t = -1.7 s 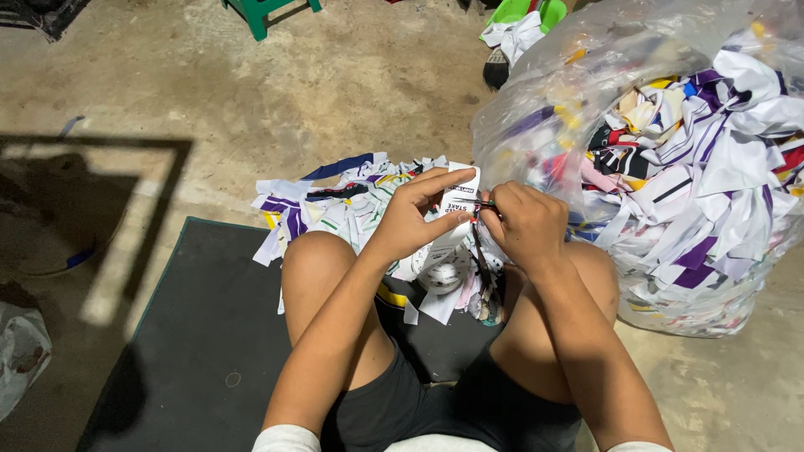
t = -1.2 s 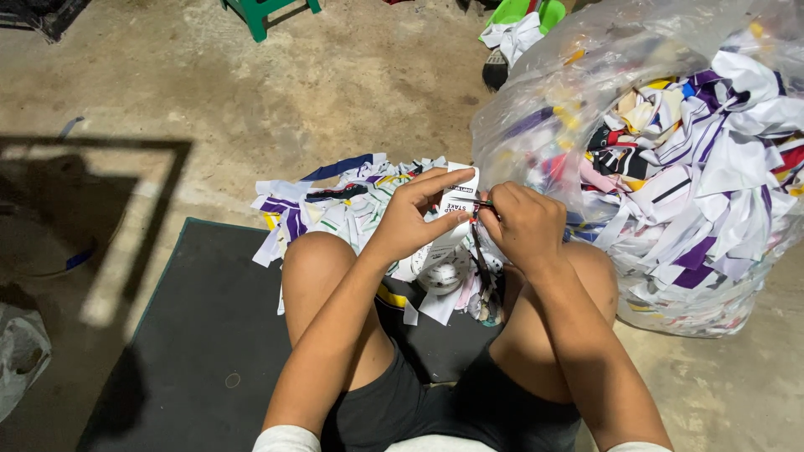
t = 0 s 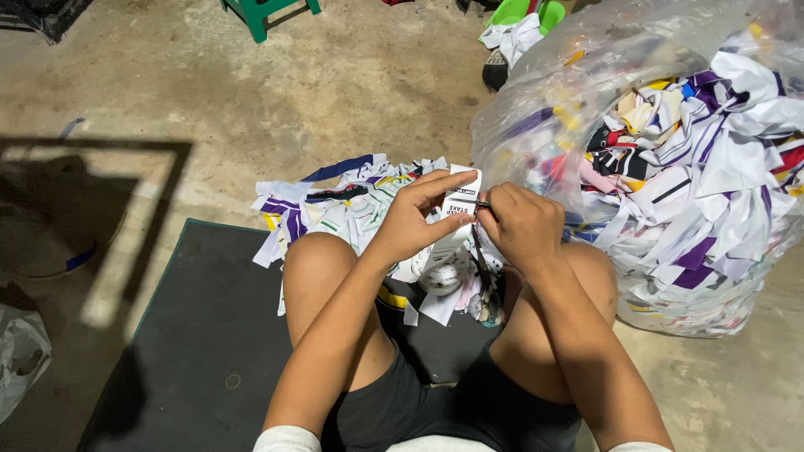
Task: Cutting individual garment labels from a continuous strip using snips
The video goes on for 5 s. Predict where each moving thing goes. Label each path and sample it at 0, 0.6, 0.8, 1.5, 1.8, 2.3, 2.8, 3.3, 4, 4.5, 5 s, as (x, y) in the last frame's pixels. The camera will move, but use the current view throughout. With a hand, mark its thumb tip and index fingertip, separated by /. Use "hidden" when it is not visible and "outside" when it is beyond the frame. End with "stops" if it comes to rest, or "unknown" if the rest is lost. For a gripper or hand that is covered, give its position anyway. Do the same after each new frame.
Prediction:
thread snips with black blades: (480, 202) (481, 204) (481, 205) (481, 204) (502, 198) (523, 175) (516, 176) (514, 177) (482, 201) (478, 176) (471, 138)
long white printed label strip: (446, 240) (447, 240) (447, 240) (448, 242) (445, 237) (452, 243) (450, 245) (442, 235) (409, 211) (409, 216) (401, 224)
single white garment label: hidden hidden hidden hidden (457, 171) (473, 172) (465, 170) (465, 181) hidden hidden hidden
left hand: (470, 219)/(473, 174) (470, 218)/(476, 175) (471, 219)/(476, 175) (471, 222)/(476, 176) (467, 216)/(463, 162) (482, 225)/(482, 164) (475, 223)/(474, 164) (466, 211)/(461, 158) (419, 172)/(389, 133) (420, 173)/(400, 142) (422, 190)/(402, 153)
right hand: (479, 196)/(497, 210) (478, 198)/(495, 210) (479, 200)/(495, 210) (480, 203)/(495, 210) (499, 192)/(510, 200) (496, 187)/(497, 182) (488, 195)/(494, 190) (492, 197)/(496, 190) (468, 214)/(474, 215) (455, 258)/(459, 259) (443, 151)/(438, 147)

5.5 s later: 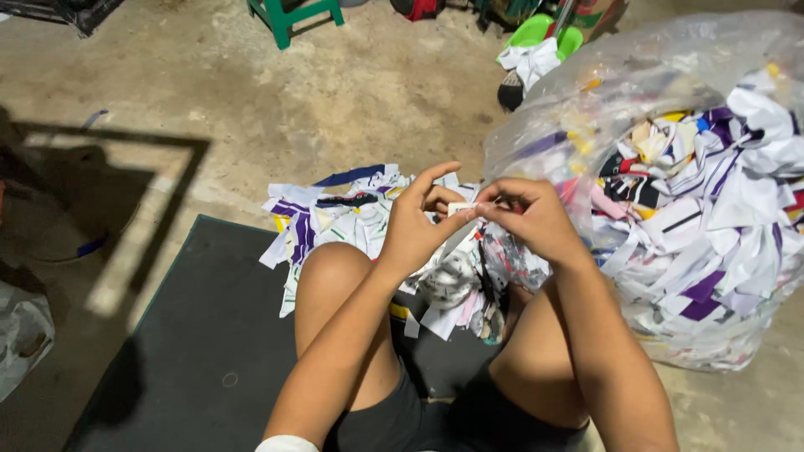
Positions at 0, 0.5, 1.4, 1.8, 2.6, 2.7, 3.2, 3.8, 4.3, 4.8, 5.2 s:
thread snips with black blades: (505, 201) (537, 192) (496, 202) (494, 202) (494, 203) (494, 204) (494, 203) (505, 197) (491, 203) stops
left hand: (474, 216)/(458, 167) (498, 213)/(495, 195) (483, 203)/(490, 193) stops
right hand: (479, 212)/(476, 202) (504, 202)/(506, 198) (508, 212)/(498, 197) (507, 212)/(499, 201) (508, 212)/(499, 203) (508, 213)/(499, 203) (507, 213)/(499, 204) (518, 204)/(504, 197) (506, 212)/(495, 209) stops

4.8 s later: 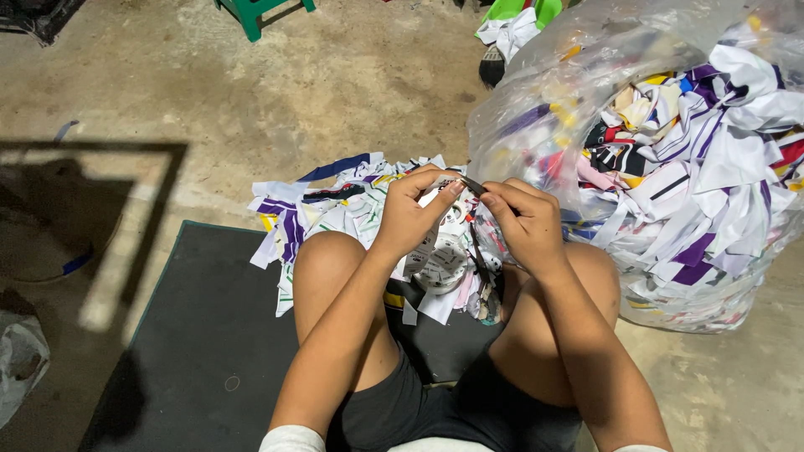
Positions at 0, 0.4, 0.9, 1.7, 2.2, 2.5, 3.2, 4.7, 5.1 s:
thread snips with black blades: (472, 185) (473, 185) (473, 186) (517, 179) (652, 162) (693, 176) (746, 208) (516, 155) (462, 208)
long white printed label strip: (433, 231) (434, 230) (434, 231) (462, 202) (489, 170) (482, 183) (495, 199) (428, 210) (456, 271)
left hand: (461, 184)/(468, 178) (461, 185)/(467, 179) (463, 184)/(469, 180) (482, 206)/(482, 168) (361, 169)/(362, 151) (301, 163)/(301, 151) (290, 210)/(266, 167) (422, 191)/(443, 186) (412, 212)/(430, 192)
right hand: (486, 191)/(476, 190) (485, 191)/(476, 190) (487, 190)/(477, 190) (493, 192)/(493, 194) (626, 157)/(637, 165) (657, 169)/(668, 177) (732, 192)/(726, 201) (487, 162)/(481, 149) (471, 234)/(459, 192)

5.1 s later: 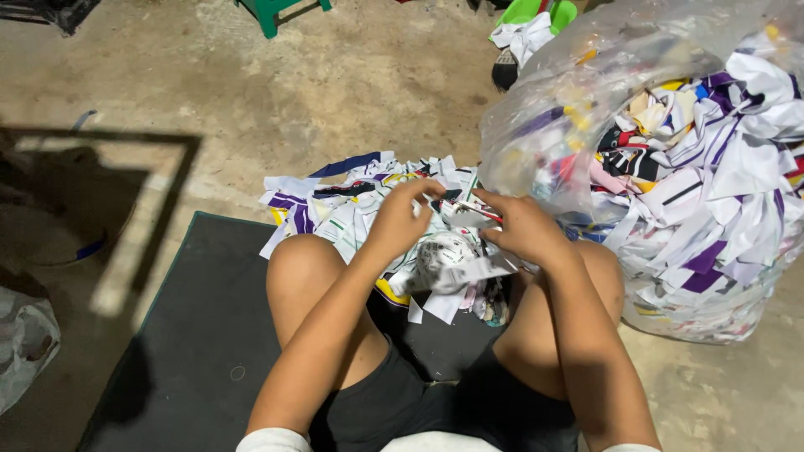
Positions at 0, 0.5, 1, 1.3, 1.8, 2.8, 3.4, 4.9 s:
thread snips with black blades: (475, 207) (495, 229) (520, 202) (501, 211) (481, 176) (497, 181) (511, 180) (497, 191)
long white printed label strip: (467, 269) (470, 294) (485, 276) (470, 271) (455, 241) (465, 227) (444, 171) (453, 230)
left hand: (425, 209)/(445, 190) (485, 243)/(495, 225) (491, 237)/(494, 198) (450, 189)/(447, 185) (454, 184)/(457, 170) (459, 197)/(475, 178) (403, 157)/(408, 147) (458, 243)/(471, 200)
right hand: (483, 233)/(473, 192) (474, 245)/(458, 207) (515, 222)/(525, 196) (484, 227)/(489, 204) (467, 182)/(466, 198) (478, 190)/(472, 198) (483, 203)/(476, 192) (466, 215)/(466, 197)

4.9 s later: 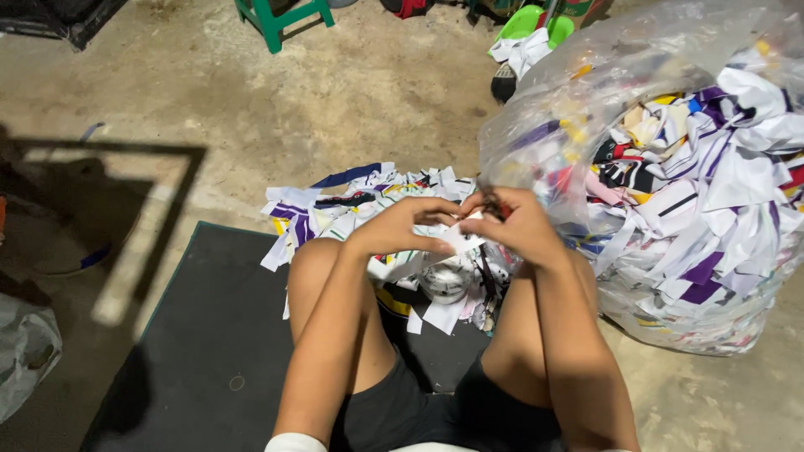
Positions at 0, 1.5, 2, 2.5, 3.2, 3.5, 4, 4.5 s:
thread snips with black blades: (492, 203) (566, 170) (522, 184) (510, 204) (502, 217) stops
long white printed label strip: (450, 241) (480, 228) (466, 256) (440, 246) (449, 257) (449, 262) stops
left hand: (454, 254)/(467, 213) (484, 229)/(488, 176) (484, 246)/(498, 218) (463, 210)/(462, 176) (483, 223)/(487, 189) stops
right hand: (462, 226)/(462, 209) (528, 163)/(548, 186) (498, 201)/(511, 210) (501, 211)/(499, 199) (497, 222)/(512, 222) (493, 222)/(504, 223) stops

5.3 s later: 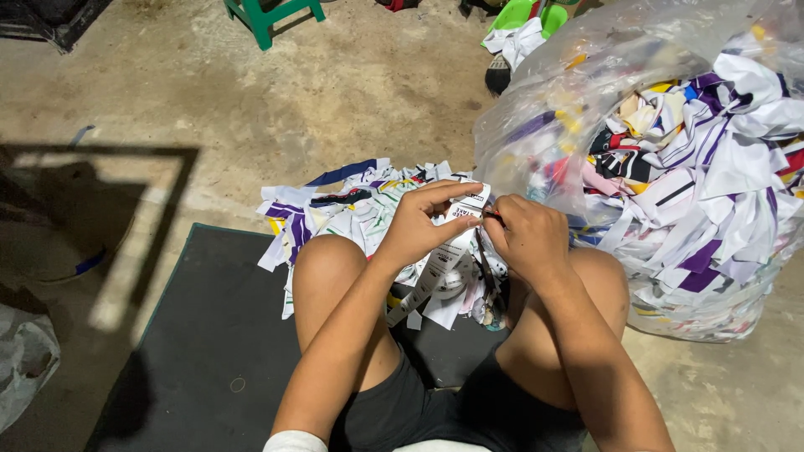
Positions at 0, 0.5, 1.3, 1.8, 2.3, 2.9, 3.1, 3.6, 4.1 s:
thread snips with black blades: (491, 213) (491, 214) (488, 212) (489, 211) (487, 207) (523, 183) (534, 176) (542, 162) (536, 169)
long white printed label strip: (442, 261) (443, 262) (442, 261) (442, 261) (441, 260) (454, 261) (472, 272) (495, 303) (489, 264)
single white garment label: hidden hidden hidden hidden hidden (478, 186) (488, 173) (509, 175) (502, 184)
left hand: (477, 220)/(481, 185) (478, 219)/(481, 186) (477, 222)/(481, 187) (479, 221)/(482, 185) (476, 218)/(475, 177) (482, 235)/(486, 187) (500, 232)/(515, 177) (510, 301)/(521, 237) (507, 269)/(506, 261)
right hand: (484, 215)/(500, 218) (484, 215)/(502, 220) (483, 215)/(504, 223) (484, 214)/(504, 222) (492, 214)/(507, 220) (502, 188)/(503, 200) (504, 187)/(514, 187) (513, 178)/(527, 184) (507, 185)/(515, 183)

